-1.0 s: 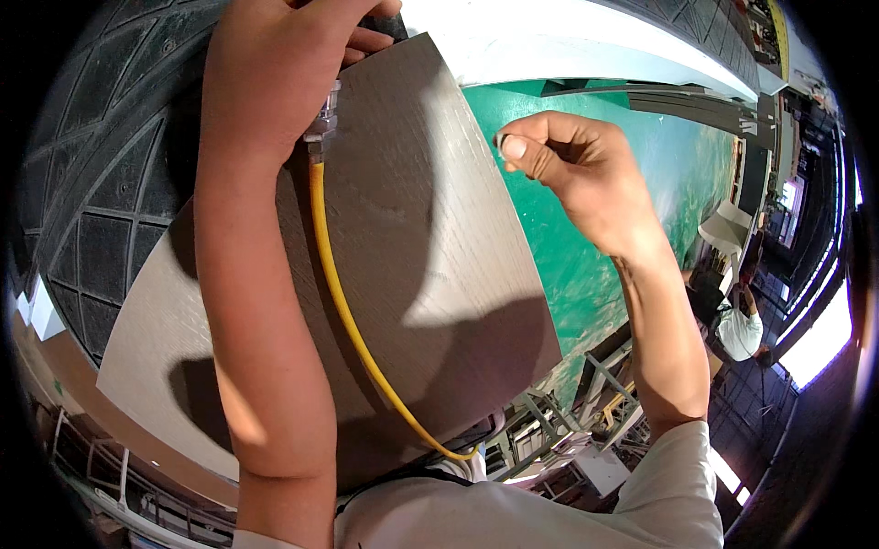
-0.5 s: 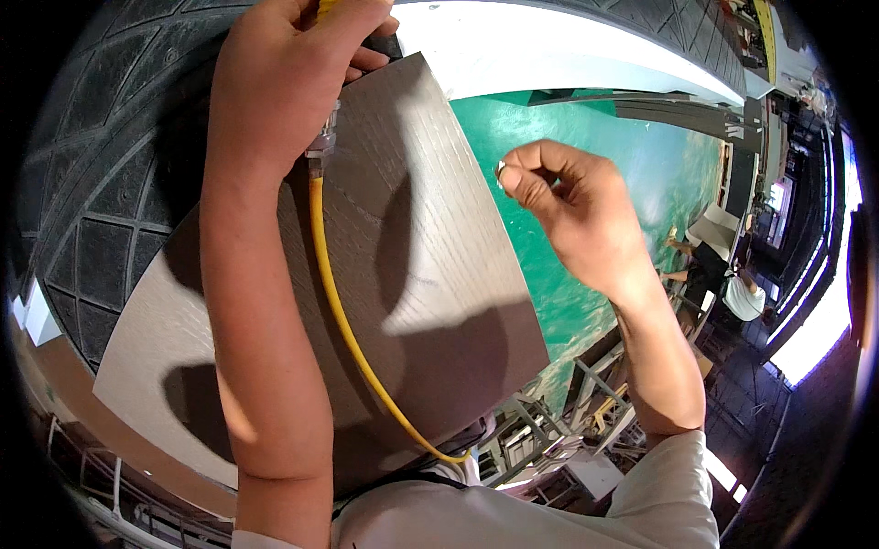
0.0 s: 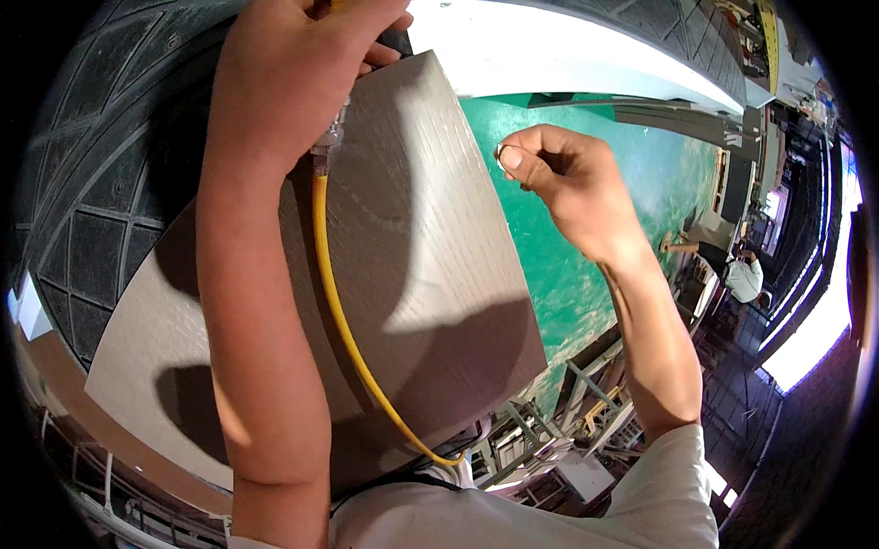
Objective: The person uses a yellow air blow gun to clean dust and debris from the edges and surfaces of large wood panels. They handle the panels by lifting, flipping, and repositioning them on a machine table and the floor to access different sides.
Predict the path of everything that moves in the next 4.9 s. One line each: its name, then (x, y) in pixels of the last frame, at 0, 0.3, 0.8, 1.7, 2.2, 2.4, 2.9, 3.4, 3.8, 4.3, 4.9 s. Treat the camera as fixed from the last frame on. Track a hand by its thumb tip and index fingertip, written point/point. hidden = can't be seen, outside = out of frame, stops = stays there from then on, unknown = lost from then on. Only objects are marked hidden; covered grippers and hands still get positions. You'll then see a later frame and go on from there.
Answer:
yellow air blow gun: (338, 7) outside outside outside outside outside (346, 47) (204, 52) (396, 438) (344, 466) (438, 435)
small metal scraper blade: (500, 152) (500, 207) (466, 108) (470, 79) (468, 64) (447, 77) (611, 291) (554, 440) hidden hidden hidden
left hand: outside/(399, 11) outside/(391, 1) outside/(392, 12) outside/(400, 14) (400, 12)/(379, 24) outside/(396, 16) outside/(401, 12) (274, 64)/(307, 66) (440, 441)/(445, 432) (392, 469)/(395, 454) (349, 468)/(346, 462)
right hand: (504, 155)/(504, 159) (508, 194)/(512, 197) (469, 110)/(473, 117) (476, 81)/(480, 98) (470, 64)/(471, 70) (453, 68)/(456, 80) (610, 242)/(601, 240) (559, 433)/(563, 421) unknown

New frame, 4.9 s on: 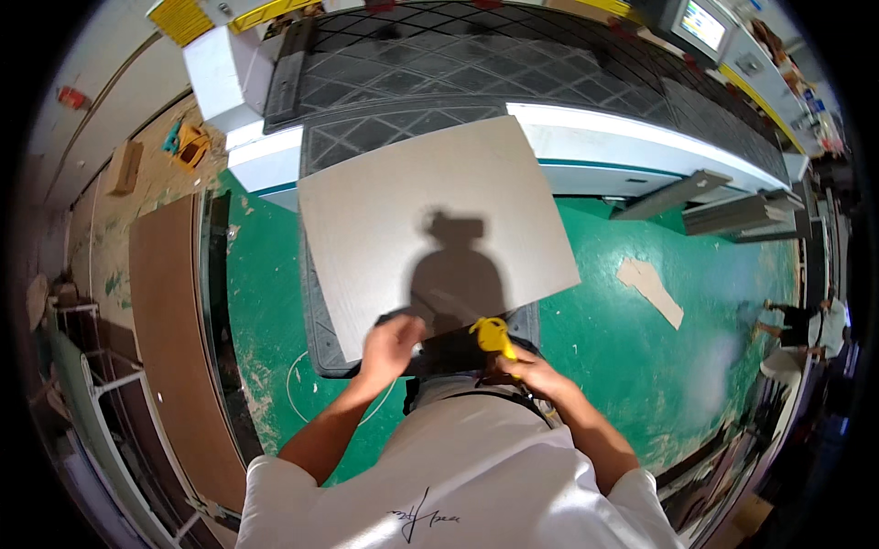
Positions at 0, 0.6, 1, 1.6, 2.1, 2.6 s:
yellow air blow gun: (494, 339) (618, 347) (667, 310) (650, 247) (621, 143) (459, 35)
grey-brown wood panel: (433, 231) (422, 227) (436, 234) (416, 104) (445, 135) (447, 135)
left hand: (420, 328)/(417, 334) (534, 297)/(533, 255) (535, 296)/(555, 255) (477, 13)/outside (484, 60)/(471, 47) (484, 199)/(443, 174)
right hand: (497, 364)/(485, 353) (620, 363)/(613, 350) (665, 339)/(655, 315) (657, 271)/(639, 250) (631, 155)/(615, 151) (463, 45)/(464, 55)

